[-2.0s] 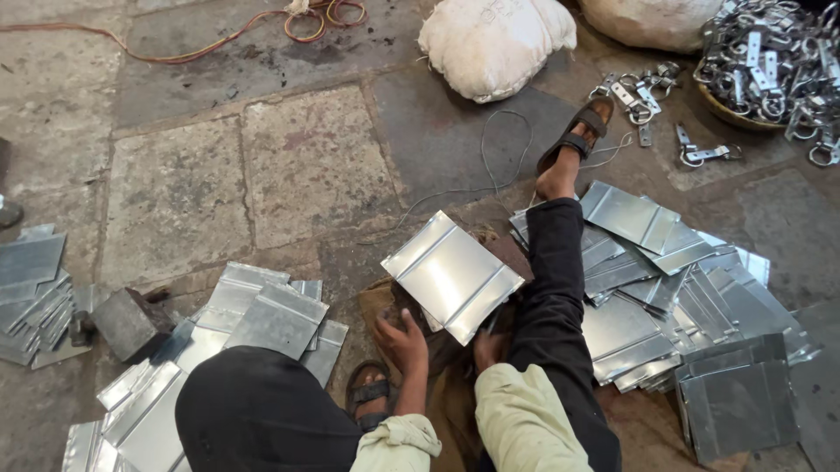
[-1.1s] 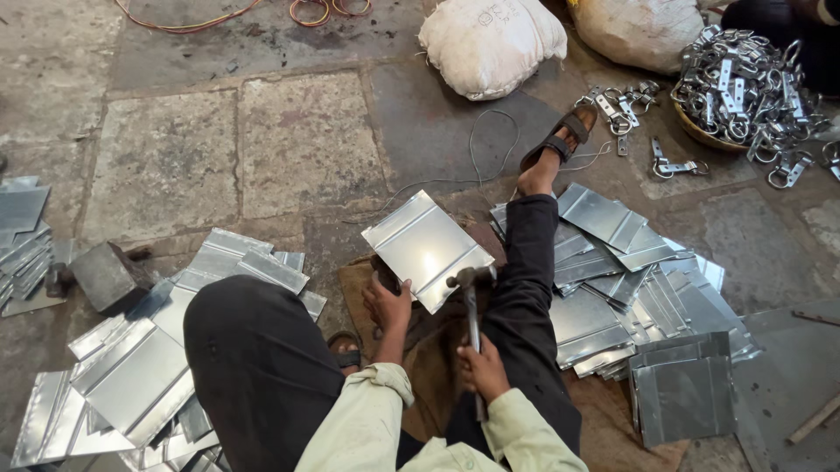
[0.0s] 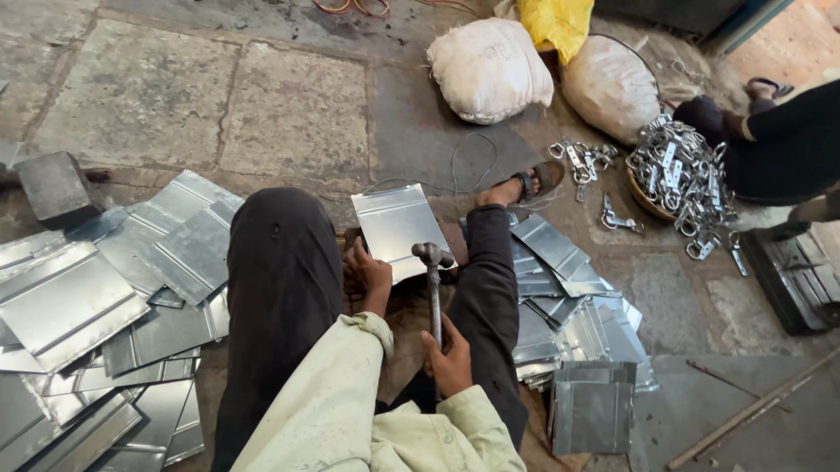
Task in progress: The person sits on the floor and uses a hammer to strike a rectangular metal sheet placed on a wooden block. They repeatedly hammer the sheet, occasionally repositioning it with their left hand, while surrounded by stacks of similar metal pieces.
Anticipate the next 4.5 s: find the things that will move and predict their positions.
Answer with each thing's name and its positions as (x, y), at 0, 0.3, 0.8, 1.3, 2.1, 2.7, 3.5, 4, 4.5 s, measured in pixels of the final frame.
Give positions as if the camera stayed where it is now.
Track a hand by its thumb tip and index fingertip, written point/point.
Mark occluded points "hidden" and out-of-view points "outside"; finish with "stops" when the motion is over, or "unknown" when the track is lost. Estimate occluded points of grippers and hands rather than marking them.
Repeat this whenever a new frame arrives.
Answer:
ribbed rectangular metal sheet: (402, 232) (409, 227) (410, 235) (377, 223) (377, 213) (378, 212) (375, 221) (370, 223) (369, 230)
hammer: (434, 296) (437, 301) (450, 310) (430, 290) (440, 236) (468, 200) (557, 246) (481, 198) (424, 253)
left hand: (372, 256)/(358, 233) (379, 240)/(360, 218) (382, 198)/(371, 181) (340, 192)/(336, 173) (337, 163)/(336, 165) (337, 169)/(336, 169) (337, 168)/(335, 170) (331, 172)/(329, 174) (329, 176)/(328, 176)
right hand: (423, 333)/(436, 312) (435, 333)/(435, 319) (438, 331)/(439, 328) (427, 315)/(427, 307) (437, 258)/(429, 275) (453, 248)/(460, 242) (513, 244)/(494, 229) (477, 243)/(464, 253) (430, 274)/(424, 290)

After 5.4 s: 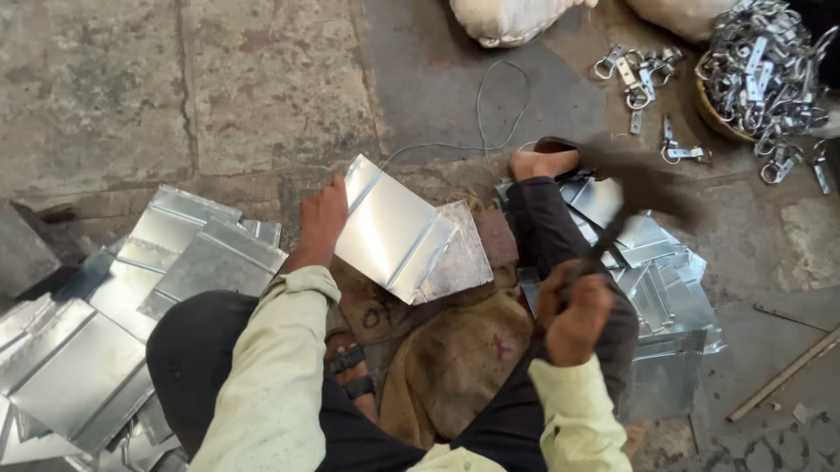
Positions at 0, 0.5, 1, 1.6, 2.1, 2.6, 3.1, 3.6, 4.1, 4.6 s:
hammer: (608, 239) (508, 254) (511, 242) (508, 257) (484, 268) (478, 271) (469, 267) (595, 264) (548, 227) (512, 245)
left hand: (331, 191)/(329, 188) (337, 192)/(334, 189) (337, 189)/(336, 188) (336, 189)/(334, 187) (331, 192)/(329, 188) (353, 196)/(338, 174) (369, 243)/(358, 182) (375, 241)/(357, 178) stops
right hand: (572, 282)/(551, 282) (509, 283)/(504, 299) (511, 267)/(505, 289) (498, 284)/(495, 296) (483, 297)/(485, 304) (482, 300)/(481, 308) (473, 294)/(467, 297) (550, 295)/(529, 287) (540, 271)/(522, 284) (506, 288)/(507, 295)

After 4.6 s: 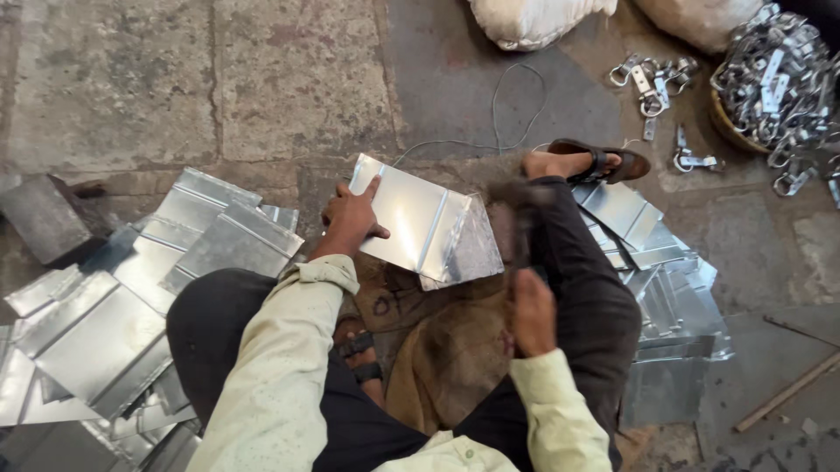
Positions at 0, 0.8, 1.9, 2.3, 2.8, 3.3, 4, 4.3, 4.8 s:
hammer: (522, 241) (668, 308) (543, 250) (498, 291) (639, 303) (556, 264) (517, 279) (502, 255) (492, 268)
right hand: (514, 283)/(515, 291) (603, 319)/(572, 300) (543, 291)/(528, 302) (501, 316)/(492, 336) (570, 326)/(547, 323) (547, 319)/(524, 335) (510, 314)/(497, 322) (508, 298)/(501, 321) (496, 302)/(489, 326)

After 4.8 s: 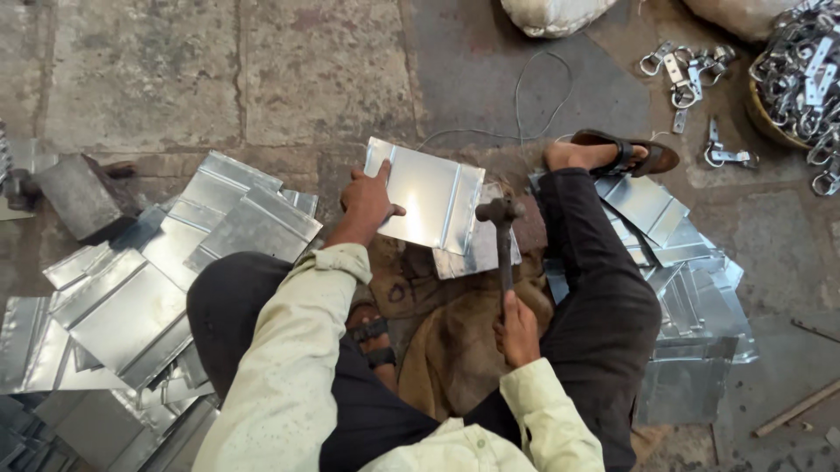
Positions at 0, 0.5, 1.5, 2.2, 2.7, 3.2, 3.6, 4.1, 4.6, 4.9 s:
ribbed rectangular metal sheet: (424, 197) (416, 198) (435, 203) (430, 174) (442, 162) (443, 161) (444, 164) (441, 157) (447, 164) (449, 159)
hammer: (504, 257) (515, 272) (535, 273) (502, 268) (499, 264) (736, 355) (604, 220) (503, 247) (657, 303) (553, 202)
left hand: (403, 212)/(381, 157) (400, 207)/(366, 138) (426, 200)/(386, 187) (415, 184)/(382, 180) (427, 182)/(392, 175) (429, 183)/(398, 176) stops
right hand: (507, 292)/(500, 315) (516, 303)/(514, 325) (528, 294)/(524, 321) (509, 301)/(501, 313) (506, 295)/(502, 316) (562, 300)/(547, 298) (592, 283)/(575, 287) (505, 286)/(496, 299) (569, 296)/(552, 290) (556, 267)/(545, 284)

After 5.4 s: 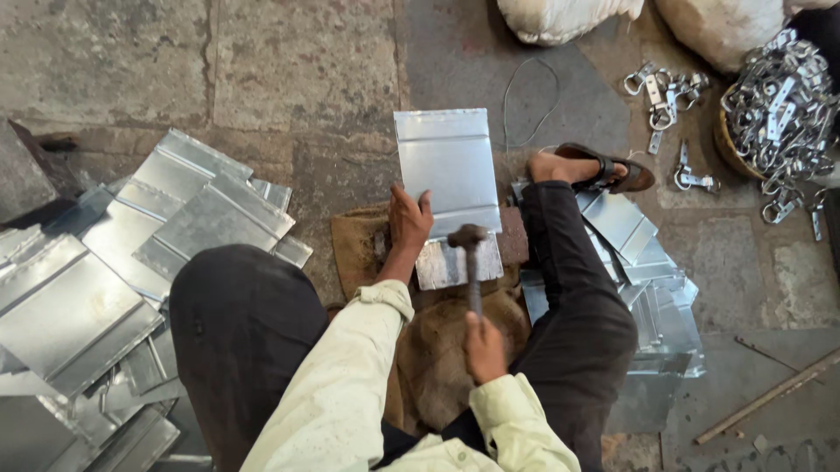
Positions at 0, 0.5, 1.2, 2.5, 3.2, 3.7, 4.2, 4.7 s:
ribbed rectangular metal sheet: (448, 173) (446, 179) (445, 176) (413, 192) (394, 208) (399, 211) (396, 214) (410, 240)
hammer: (472, 278) (676, 374) (520, 288) (466, 302) (503, 277) stops
left hand: (429, 195)/(396, 184) (423, 193)/(397, 185) (416, 194)/(397, 185) (397, 225)/(364, 218) (386, 241)/(349, 241) (385, 242)/(350, 241) (382, 244)/(348, 243) (418, 283)/(389, 289)
right hand: (494, 317)/(488, 332) (558, 327)/(539, 316) (489, 321)/(484, 327) (469, 337)/(466, 334) (519, 297)/(516, 295) (508, 303)/(509, 304) (501, 303)/(497, 308) (505, 299)/(494, 314)

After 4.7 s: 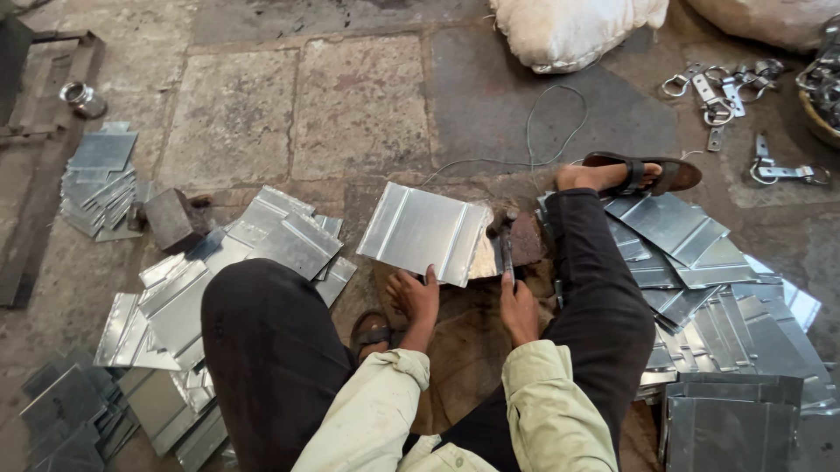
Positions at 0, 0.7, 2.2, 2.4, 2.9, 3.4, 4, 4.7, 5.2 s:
ribbed rectangular metal sheet: (423, 233) (442, 241) (427, 236) (430, 238) (428, 240) (427, 237) (426, 235) (419, 225) (421, 226)
hammer: (505, 253) (509, 257) (493, 235) (516, 207) (498, 226) (492, 248) (503, 252) (496, 238) (521, 249)
left hand: (432, 268)/(410, 276) (387, 239)/(373, 226) (388, 231)/(368, 230) (388, 233)/(370, 230) (390, 230)/(369, 229) (400, 231)/(372, 234) (397, 231)/(367, 233) (392, 226)/(366, 231) (392, 226)/(368, 233)
right hand: (508, 275)/(508, 294) (510, 277)/(504, 301) (500, 257)/(506, 267) (515, 246)/(509, 263) (505, 251)/(503, 268) (499, 269)/(506, 278) (496, 271)/(503, 280) (505, 265)/(509, 278) (528, 280)/(526, 281)

